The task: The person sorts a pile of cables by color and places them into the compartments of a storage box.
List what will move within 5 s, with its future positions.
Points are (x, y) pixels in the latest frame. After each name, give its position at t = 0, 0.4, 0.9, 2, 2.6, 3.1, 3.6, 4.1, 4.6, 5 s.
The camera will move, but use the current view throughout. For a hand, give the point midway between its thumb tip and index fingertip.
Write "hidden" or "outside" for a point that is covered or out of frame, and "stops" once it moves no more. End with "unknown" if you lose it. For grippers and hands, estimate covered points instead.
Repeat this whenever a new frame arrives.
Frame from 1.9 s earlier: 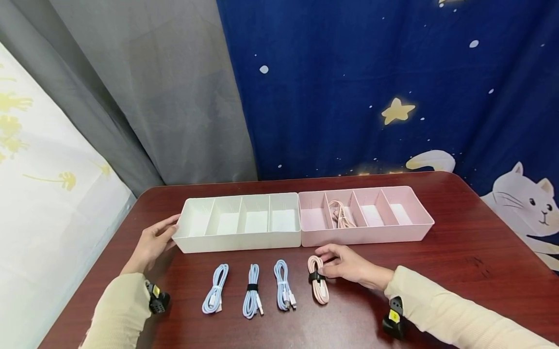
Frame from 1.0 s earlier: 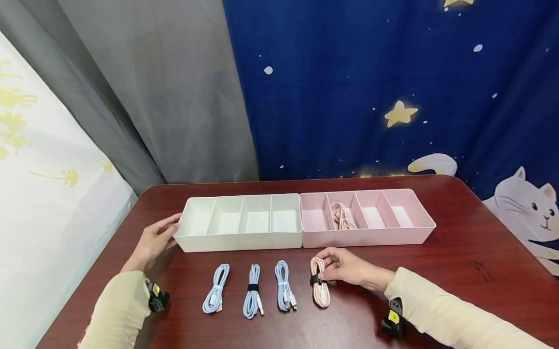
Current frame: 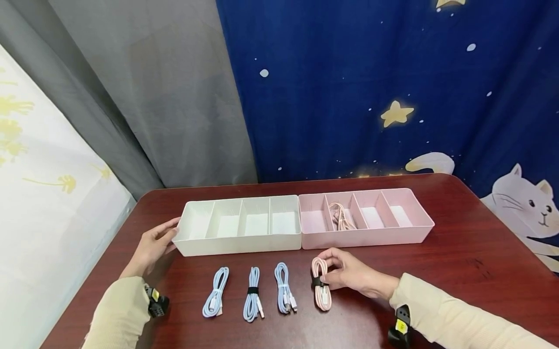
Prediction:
pink coiled cable with black strap: (321, 284) (324, 284) (319, 271) (318, 225) (316, 215) (317, 206) (312, 212) (312, 215) stops
right hand: (314, 272) (316, 271) (311, 259) (313, 214) (310, 204) (311, 197) (306, 203) (305, 206) stops

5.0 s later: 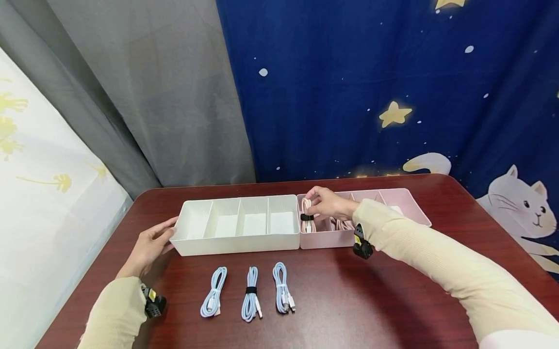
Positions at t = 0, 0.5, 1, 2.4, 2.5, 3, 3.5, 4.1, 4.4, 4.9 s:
right hand: (301, 207) (301, 207) (300, 209) (305, 205) (306, 207) (303, 221) (296, 240) (287, 267) (284, 272) (279, 275)

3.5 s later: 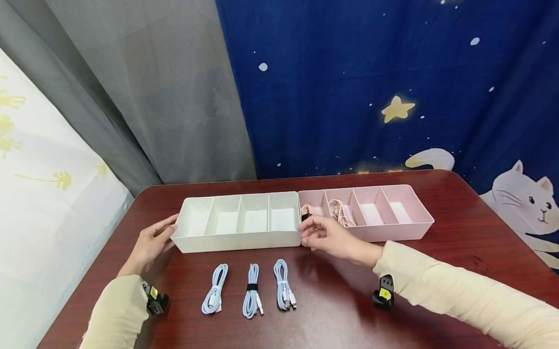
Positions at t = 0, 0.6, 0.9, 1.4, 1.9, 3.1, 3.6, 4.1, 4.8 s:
right hand: (296, 237) (288, 264) (285, 270) (280, 272) stops

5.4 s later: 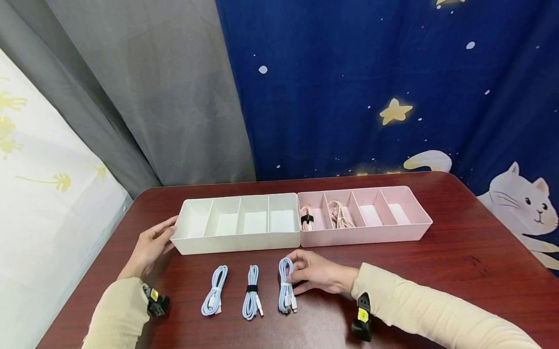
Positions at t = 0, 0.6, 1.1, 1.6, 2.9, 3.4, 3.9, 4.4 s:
blue coiled cable with white tie: (286, 286) (290, 284) (289, 271) (290, 267) (286, 205) (283, 198) (281, 202) (281, 208)
right hand: (280, 274) (285, 270) (282, 258) (282, 255) (279, 194) (276, 187) (273, 191) (273, 196)

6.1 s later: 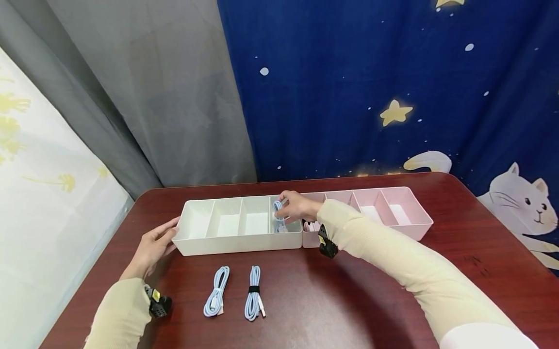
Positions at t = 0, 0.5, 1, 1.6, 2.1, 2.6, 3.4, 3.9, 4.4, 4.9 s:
right hand: (270, 211) (269, 212) (271, 208) (274, 203) (276, 203) (263, 219) (258, 250) (253, 265) (252, 271) (250, 275)

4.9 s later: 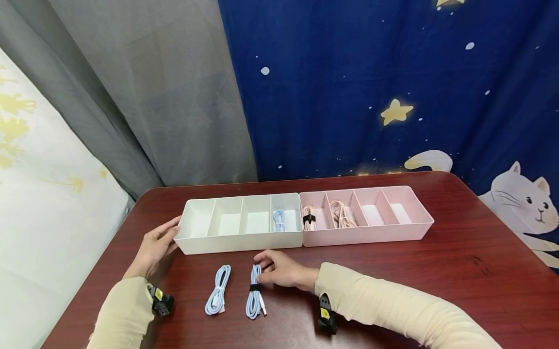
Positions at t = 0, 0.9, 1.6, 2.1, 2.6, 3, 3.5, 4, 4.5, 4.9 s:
blue coiled cable with black strap: (255, 291) (255, 290) (256, 290) (259, 289) (262, 285) (265, 283) (267, 283) (271, 283) (269, 274) (267, 258)
right hand: (251, 273) (248, 275) (247, 276) (249, 275) (253, 270) (256, 267) (258, 267) (261, 267) (260, 255) (258, 240)

